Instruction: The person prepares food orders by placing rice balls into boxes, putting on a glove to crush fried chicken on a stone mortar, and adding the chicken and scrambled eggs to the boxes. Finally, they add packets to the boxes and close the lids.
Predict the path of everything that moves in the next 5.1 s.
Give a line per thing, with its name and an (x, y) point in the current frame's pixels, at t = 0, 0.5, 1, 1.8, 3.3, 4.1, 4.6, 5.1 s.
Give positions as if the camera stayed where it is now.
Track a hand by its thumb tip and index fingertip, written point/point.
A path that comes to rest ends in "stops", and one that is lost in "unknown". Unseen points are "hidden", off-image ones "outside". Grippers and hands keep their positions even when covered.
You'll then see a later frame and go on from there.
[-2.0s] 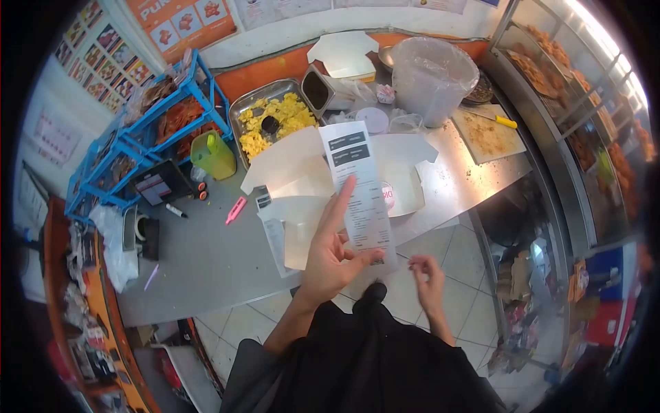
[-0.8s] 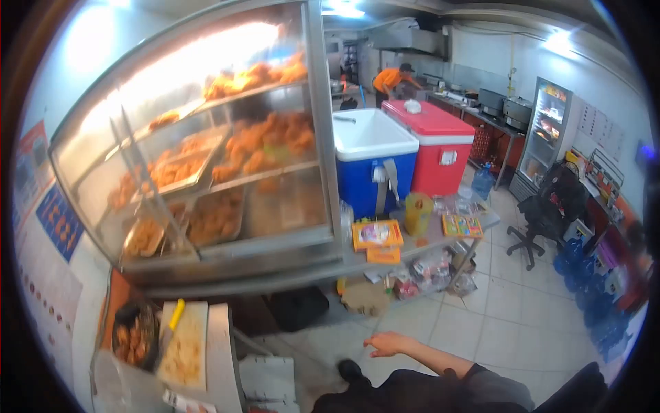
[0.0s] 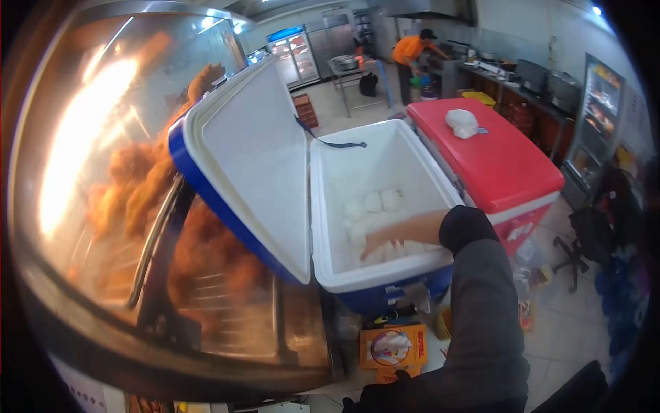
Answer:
white wrapped rice ball: hidden (373, 264) (360, 251) hidden hidden hidden hidden hidden
left hand: (254, 412)/(235, 408) outside outside outside unknown
right hand: (364, 260)/(370, 240) (361, 270)/(361, 254) (376, 261)/(354, 235) outside/(287, 388) unknown

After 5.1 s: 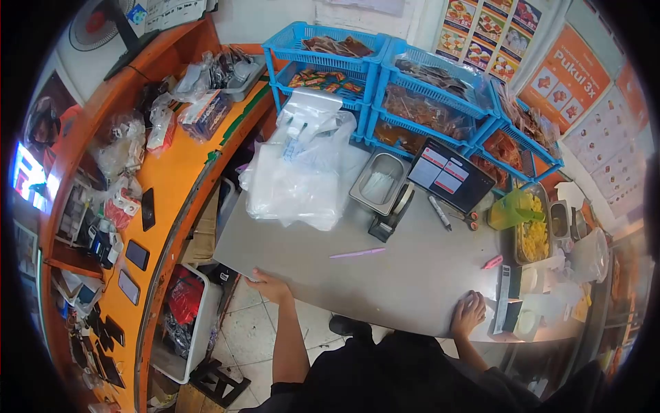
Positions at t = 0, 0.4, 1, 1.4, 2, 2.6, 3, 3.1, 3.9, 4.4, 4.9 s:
long white order receipt: (501, 300) (501, 300) (501, 300) (501, 300) (470, 320) (457, 295) stops
large white takeaway box: (528, 321) (528, 321) (528, 321) (516, 320) (465, 265) (480, 252) stops
large white takeaway box: (535, 279) (535, 279) (535, 279) (535, 279) (535, 279) (522, 287) stops
white wrapped rice ball: (527, 322) (527, 322) (527, 322) (527, 322) (481, 272) (482, 257) stops
white wrapped rice ball: (529, 280) (529, 280) (529, 280) (529, 280) (529, 280) (524, 282) (518, 290) (509, 295) (482, 292) stops
small clear sauce packet: hidden hidden hidden hidden hidden hidden hidden hidden hidden (439, 113) (490, 240)
left hand: (253, 269)/(243, 276) (252, 269)/(241, 277) (317, 267)/(308, 263) (500, 317)/(505, 304) (462, 337)/(456, 315) (456, 318)/(460, 286) (454, 318)/(460, 285) (454, 318)/(460, 284) (452, 123)/(446, 116) (461, 118)/(450, 112) (510, 228)/(512, 222)
right hand: (461, 303)/(475, 292) (462, 302)/(474, 292) (463, 306)/(475, 294) (533, 328)/(533, 330) (491, 275)/(487, 277) (518, 283)/(529, 273) (503, 294)/(513, 287) (497, 301)/(504, 294) (498, 318)/(499, 316) (514, 320)/(514, 319) (510, 317)/(511, 314)

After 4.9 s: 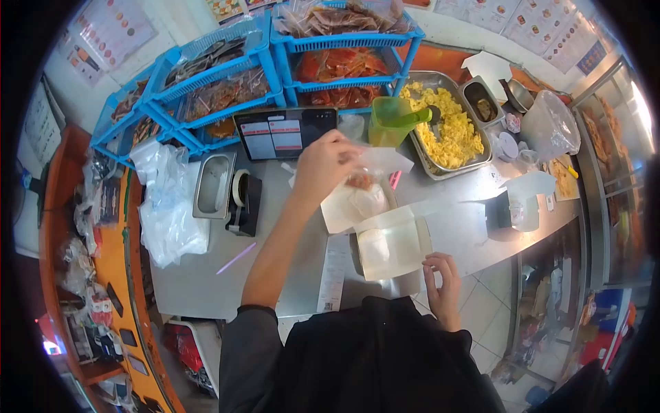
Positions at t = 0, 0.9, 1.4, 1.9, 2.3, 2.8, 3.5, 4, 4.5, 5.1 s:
large white takeaway box: (356, 201) (356, 201) (356, 201) (345, 178) (344, 177) (345, 176) stops
large white takeaway box: (393, 246) (393, 246) (393, 246) (393, 246) (393, 246) (393, 246) (383, 253) (368, 241) (359, 239) (359, 239)
small white takeaway box: (518, 206) (518, 206) (518, 206) (518, 206) (518, 206) (518, 206) (518, 206) (518, 206) (517, 209) (442, 228)
white wrapped rice ball: (368, 200) (368, 200) (368, 200) (361, 181) (363, 187) (351, 184) (344, 185) stops
white wrapped rice ball: (374, 249) (376, 247) (387, 249) (389, 248) (387, 249) (386, 251) (371, 258) (356, 249) (351, 250) (351, 250)
rice ball in red-printed wrapper: (517, 214) (517, 214) (517, 214) (517, 214) (517, 214) (517, 214) (517, 214) (517, 214) (517, 210) (447, 226)
small clear sauce packet: (356, 182) (369, 236) (381, 238) (383, 235) (382, 237) (382, 238) (364, 239) (351, 229) (342, 231) (342, 231)
left hand: (355, 161)/(357, 151) (341, 286)/(329, 260) (361, 168)/(357, 152) (367, 195)/(363, 169) (358, 196)/(370, 169) (359, 192)/(351, 164) (345, 295)/(331, 262) (346, 294)/(324, 256) (284, 233)/(249, 201) (246, 91)/(243, 95)
right hand: (427, 266)/(427, 263) (374, 253)/(378, 235) (387, 257)/(390, 236) (388, 256)/(391, 237) (388, 255)/(391, 236) (383, 262)/(391, 237) (425, 240)/(428, 236) (409, 236)/(410, 235) (498, 217)/(506, 210) (433, 247)/(440, 234)

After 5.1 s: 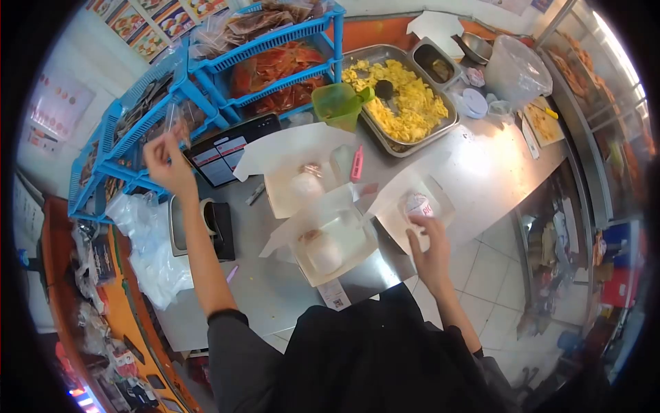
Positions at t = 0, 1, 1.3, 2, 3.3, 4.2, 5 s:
small clear sauce packet: (179, 126) (404, 194) stops
left hand: (176, 130)/(175, 134) (290, 285)/(287, 282) (413, 230)/(415, 223) (497, 118)/(493, 105) (579, 127)/(580, 115) (593, 143)/(596, 142) (604, 143)/(604, 139)
right hand: (407, 233)/(411, 218) (407, 210)/(404, 203) (464, 221)/(468, 207) (557, 276)/(562, 269) (587, 125)/(591, 123) (610, 138)/(602, 124) (598, 137)/(588, 126)

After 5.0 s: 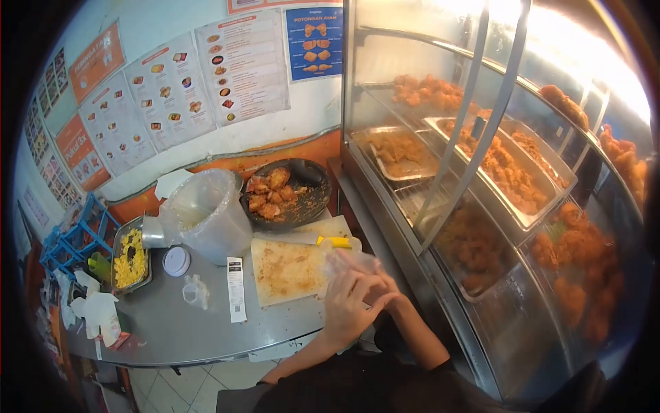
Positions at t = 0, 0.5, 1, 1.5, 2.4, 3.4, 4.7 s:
left hand: (384, 283)/(377, 275) (361, 267)/(360, 265) (309, 266)/(303, 266) (257, 292)/(254, 290) (154, 389)/(159, 389) (73, 345)/(71, 342) (75, 343)/(72, 341)
right hand: (367, 274)/(340, 256) (382, 235)/(355, 218) (316, 214)/(282, 219) (244, 241)/(222, 244) (153, 323)/(159, 313) (121, 327)/(130, 322) (123, 335)/(130, 337)

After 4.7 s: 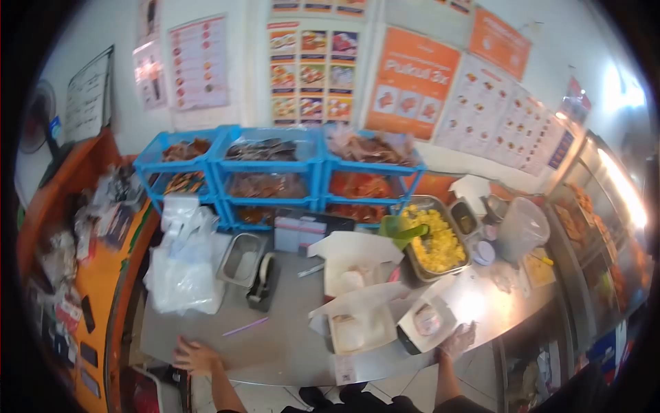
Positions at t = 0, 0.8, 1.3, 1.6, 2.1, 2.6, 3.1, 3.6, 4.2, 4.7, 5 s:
sliding glass display door: (583, 201) (583, 201) (583, 201) (583, 201) (607, 247) (592, 237) stops
crispy fried chicken piece: hidden hidden hidden hidden (597, 203) (582, 194) (574, 201) (527, 241) stops
sauced fried chicken pieces: (528, 224) (528, 224) (528, 224) (528, 224) (528, 224) (528, 224) (528, 224) (527, 217) (523, 215) stops
left hand: (190, 344)/(178, 338) (466, 364)/(459, 360) (580, 248)/(573, 251) (597, 227)/(588, 220) (603, 249)/(596, 236) (590, 248)/(590, 244) (530, 313)/(523, 313) (530, 309)/(528, 307) (518, 306)/(515, 303) stops
right hand: (462, 325)/(475, 323) (555, 338)/(553, 333) (595, 295)/(594, 293) (596, 314)/(595, 312) (572, 265)/(570, 267) (574, 193)/(576, 193) (572, 202)/(572, 198) (534, 232)/(528, 222) (525, 221)/(524, 216) (524, 210)/(522, 202) (530, 226)/(529, 223)

